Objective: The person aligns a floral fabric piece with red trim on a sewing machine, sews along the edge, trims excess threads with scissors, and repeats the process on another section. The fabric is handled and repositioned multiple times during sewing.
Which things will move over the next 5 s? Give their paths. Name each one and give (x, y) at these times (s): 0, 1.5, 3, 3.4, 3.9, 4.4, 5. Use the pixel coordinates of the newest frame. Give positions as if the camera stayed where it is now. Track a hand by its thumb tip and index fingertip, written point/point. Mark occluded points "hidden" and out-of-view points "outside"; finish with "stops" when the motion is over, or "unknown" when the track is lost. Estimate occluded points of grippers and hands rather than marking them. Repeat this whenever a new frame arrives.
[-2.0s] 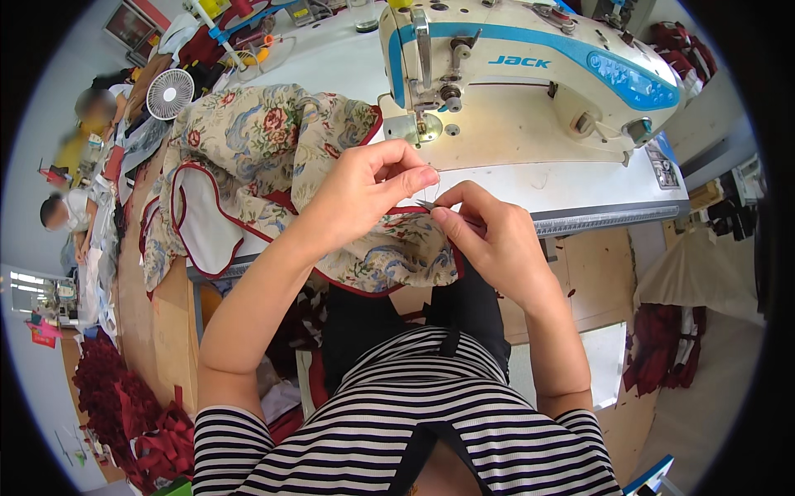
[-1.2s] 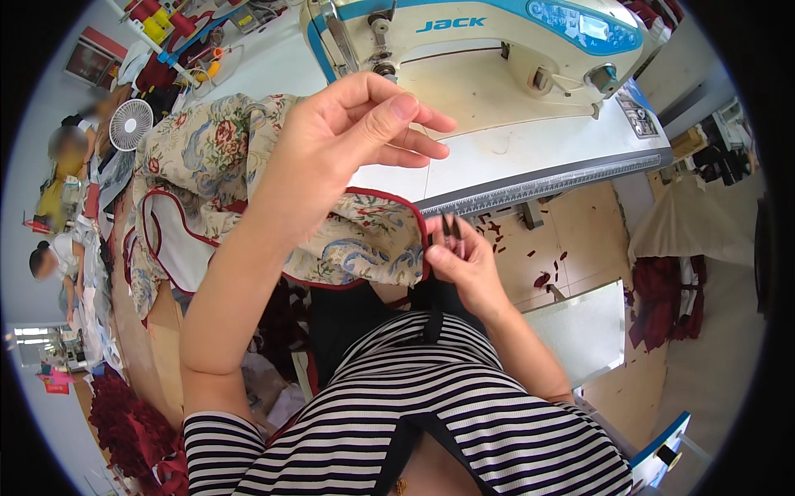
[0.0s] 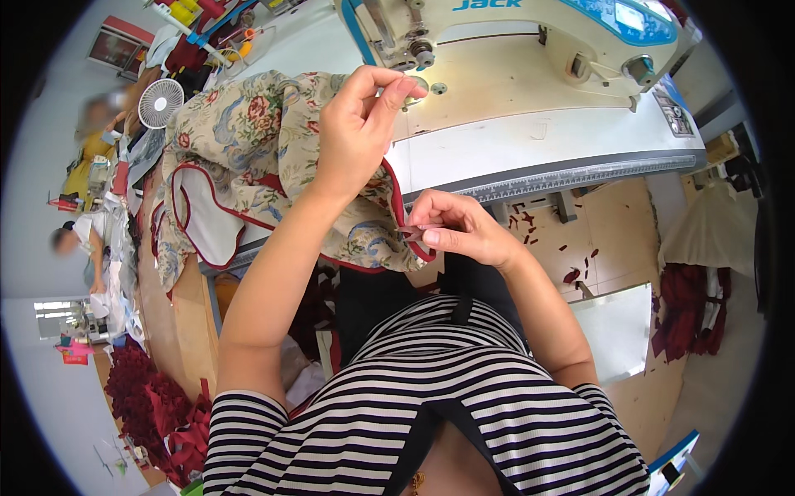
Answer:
floral fabric vest with red trim: (283, 159) (293, 148) (262, 166) (269, 159) (294, 160) (303, 156) (308, 159)
pink-handled thread snips: (429, 232) (469, 196) (540, 96) stops
left hand: (407, 83)/(409, 86) (388, 115)/(390, 116) (350, 131)/(355, 110) (366, 125)/(365, 103) (396, 135)/(397, 110) (399, 127)/(401, 99) (396, 134)/(407, 114)
right hand: (422, 240)/(416, 229) (443, 193)/(440, 207) (527, 104)/(530, 76) (380, 219)/(362, 187) (438, 182)/(424, 163) (431, 164)/(420, 134) (449, 193)/(422, 163)

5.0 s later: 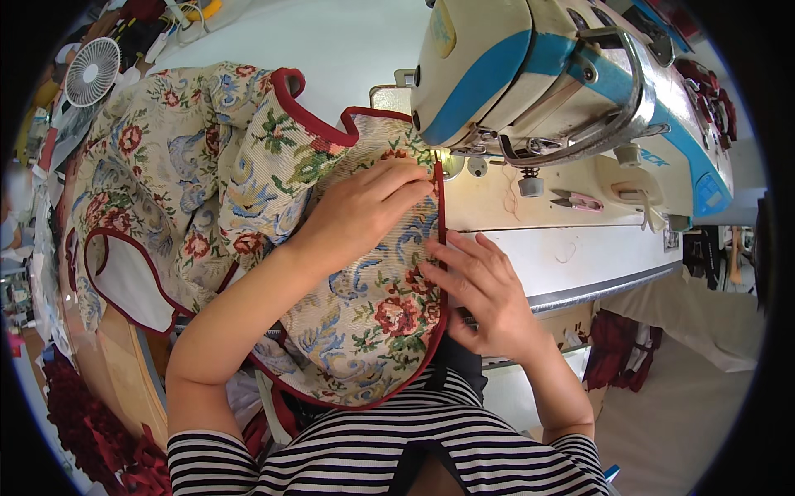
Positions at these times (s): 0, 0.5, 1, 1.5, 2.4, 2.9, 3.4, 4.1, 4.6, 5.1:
pink-handled thread snips: (578, 200) (578, 200) (578, 200) (578, 200) (578, 200) (578, 200) (578, 200) (499, 221) (465, 182) (508, 181)
left hand: (402, 206)/(427, 187) (399, 206)/(435, 182) (398, 216)/(437, 198) (397, 220)/(435, 203) (392, 219)/(436, 202) (408, 219)/(433, 201) (438, 193)/(430, 179) (427, 178)/(427, 178) (429, 194)/(422, 196) (446, 280)/(439, 277)
right hand: (456, 304)/(436, 268) (449, 298)/(429, 276) (458, 204)/(462, 193) (448, 181)/(457, 184) (447, 178)/(460, 180) (469, 177)/(475, 177) (459, 180)/(462, 176) (492, 226)/(503, 209) (453, 192)/(472, 178) (501, 183)/(519, 175)

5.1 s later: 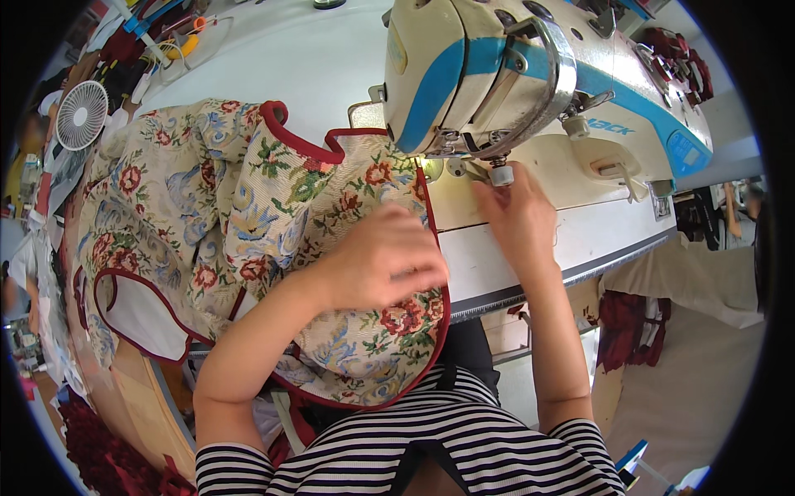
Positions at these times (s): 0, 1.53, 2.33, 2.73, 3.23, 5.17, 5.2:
pink-handled thread snips: (487, 177) (531, 196) stops
left hand: (439, 277)/(432, 275) (400, 224)/(424, 199) (402, 219)/(421, 192) (405, 223)/(421, 196) (403, 219)/(421, 193) stops
right hand: (481, 180)/(498, 169) (430, 240)/(450, 242) (431, 240)/(450, 243) (453, 220)/(450, 208) (457, 212)/(441, 201) (447, 251)/(431, 231) (447, 250)/(431, 231)

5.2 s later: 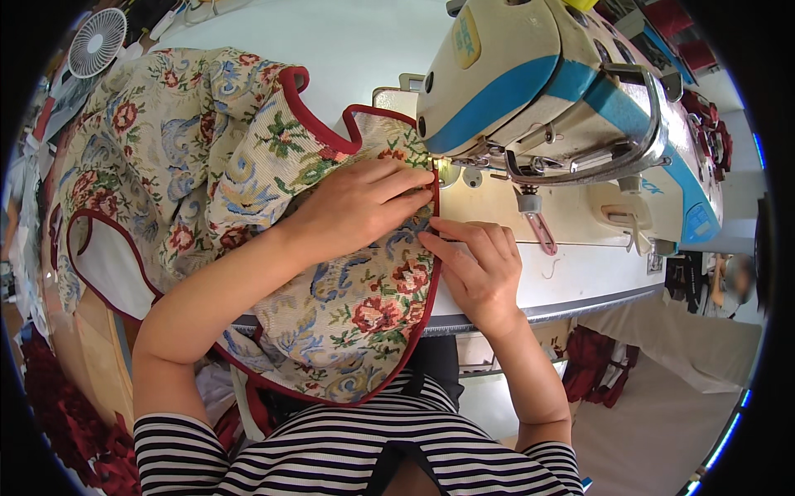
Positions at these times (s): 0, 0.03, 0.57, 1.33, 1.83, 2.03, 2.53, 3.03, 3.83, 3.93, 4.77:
left hand: (403, 211)/(424, 192) (404, 211)/(425, 192) (409, 218)/(422, 201) (406, 230)/(430, 202) (412, 246)/(424, 212) (409, 178)/(413, 172) (405, 190)/(403, 184) (408, 232)/(411, 214) (401, 219)/(423, 201) (403, 221)/(425, 201) (409, 221)/(425, 199)
right hand: (443, 259)/(432, 236) (443, 259)/(432, 236) (445, 259)/(434, 236) (441, 253)/(436, 231) (442, 235)/(445, 221) (457, 226)/(458, 211) (440, 226)/(451, 195) (432, 242)/(431, 228) (440, 254)/(435, 237) (437, 253)/(435, 236) (439, 250)/(441, 234)

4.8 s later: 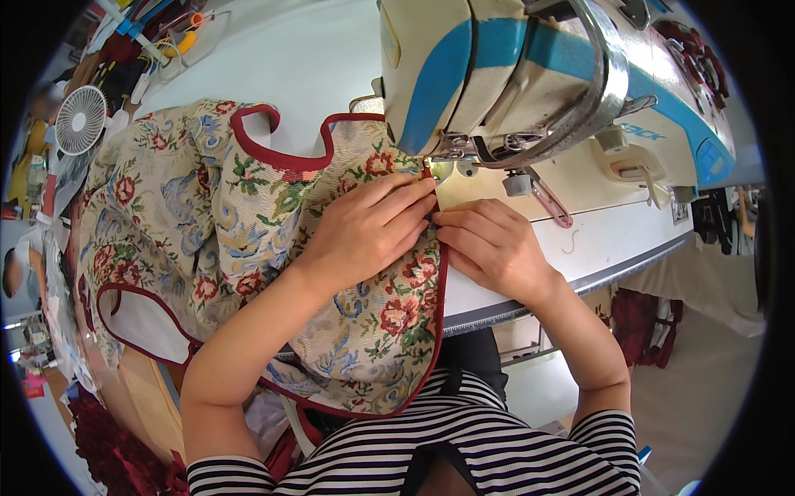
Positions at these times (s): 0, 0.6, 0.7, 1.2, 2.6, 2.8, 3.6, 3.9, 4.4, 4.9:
left hand: (415, 226)/(425, 202) (409, 221)/(426, 196) (408, 219)/(424, 195) (402, 220)/(423, 193) (405, 207)/(423, 179) (403, 209)/(421, 182) (401, 204)/(420, 182) (400, 199)/(420, 180) (397, 195)/(409, 179) (392, 188)/(403, 174)
right hand: (451, 249)/(448, 234) (450, 235)/(446, 221) (452, 234)/(446, 221) (451, 232)/(448, 222) (455, 223)/(442, 211) (452, 219)/(439, 208) (450, 219)/(434, 207) stops

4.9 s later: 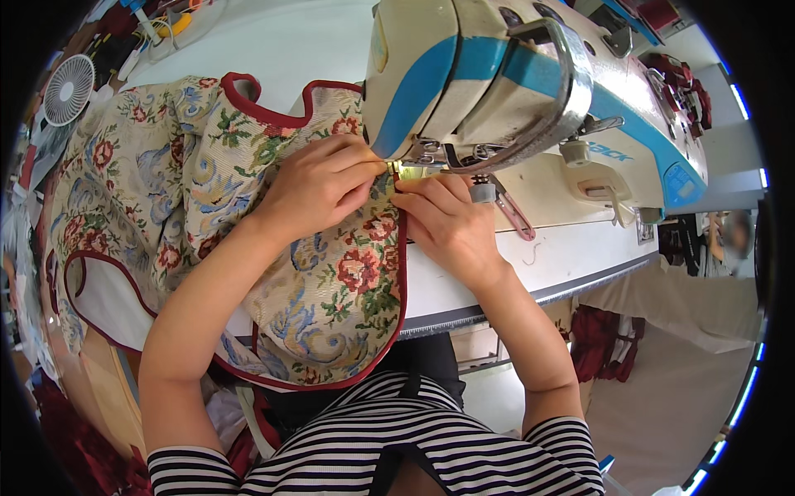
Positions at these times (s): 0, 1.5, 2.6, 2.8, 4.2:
floral fabric vest with red trim: (234, 219) (222, 211) (172, 257) (170, 256) (180, 291)
left hand: (363, 181)/(375, 169) (370, 150)/(380, 132) (330, 319)/(322, 289) (256, 306)/(266, 289) (92, 229)/(97, 232)
right hand: (415, 217)/(400, 199) (431, 215)/(406, 198) (351, 306)/(341, 298) (373, 257)/(371, 243) (425, 381)/(412, 375)

